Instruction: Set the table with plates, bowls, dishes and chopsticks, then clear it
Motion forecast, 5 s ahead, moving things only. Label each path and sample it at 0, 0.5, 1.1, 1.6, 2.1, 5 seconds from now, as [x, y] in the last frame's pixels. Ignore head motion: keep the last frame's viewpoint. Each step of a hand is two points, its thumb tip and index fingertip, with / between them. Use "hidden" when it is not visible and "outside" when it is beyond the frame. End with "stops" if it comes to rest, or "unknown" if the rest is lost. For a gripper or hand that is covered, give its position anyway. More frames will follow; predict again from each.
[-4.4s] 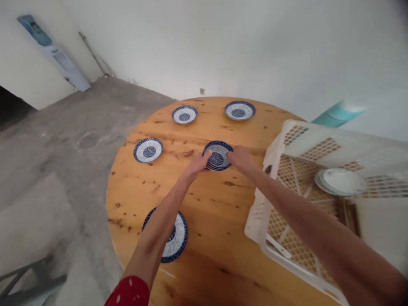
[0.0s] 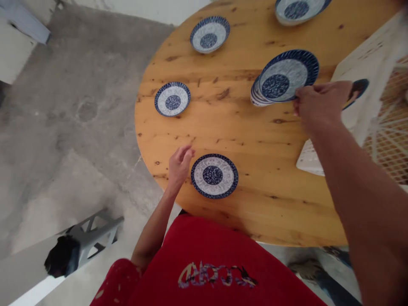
blue patterned bowl: hidden [232, 173] [217, 174] [215, 172] stops
blue patterned bowl: hidden [275, 80] [275, 80] [275, 80] [275, 80] [178, 100]
left hand: [192, 148]/[193, 146] [214, 168]/[215, 165] [205, 168]/[204, 167] [204, 166]/[203, 165] [201, 159]/[200, 160] [164, 93]/[170, 93]

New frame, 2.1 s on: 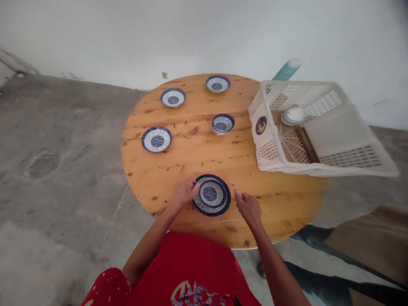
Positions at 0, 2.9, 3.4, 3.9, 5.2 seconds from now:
blue patterned bowl: [223, 122] [162, 141] [162, 140] [161, 141] [158, 138]
left hand: [197, 184]/[195, 185] [151, 137]/[155, 137] [151, 137]/[153, 137] [152, 137]/[154, 137] [98, 165]/[101, 166]

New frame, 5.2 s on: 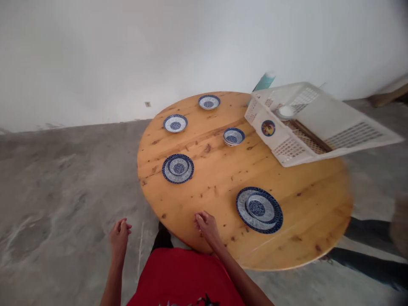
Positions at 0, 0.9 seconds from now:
left hand: [126, 220]/[128, 219] [127, 174]/[131, 176]
right hand: [197, 214]/[195, 218] [168, 199]/[172, 202]

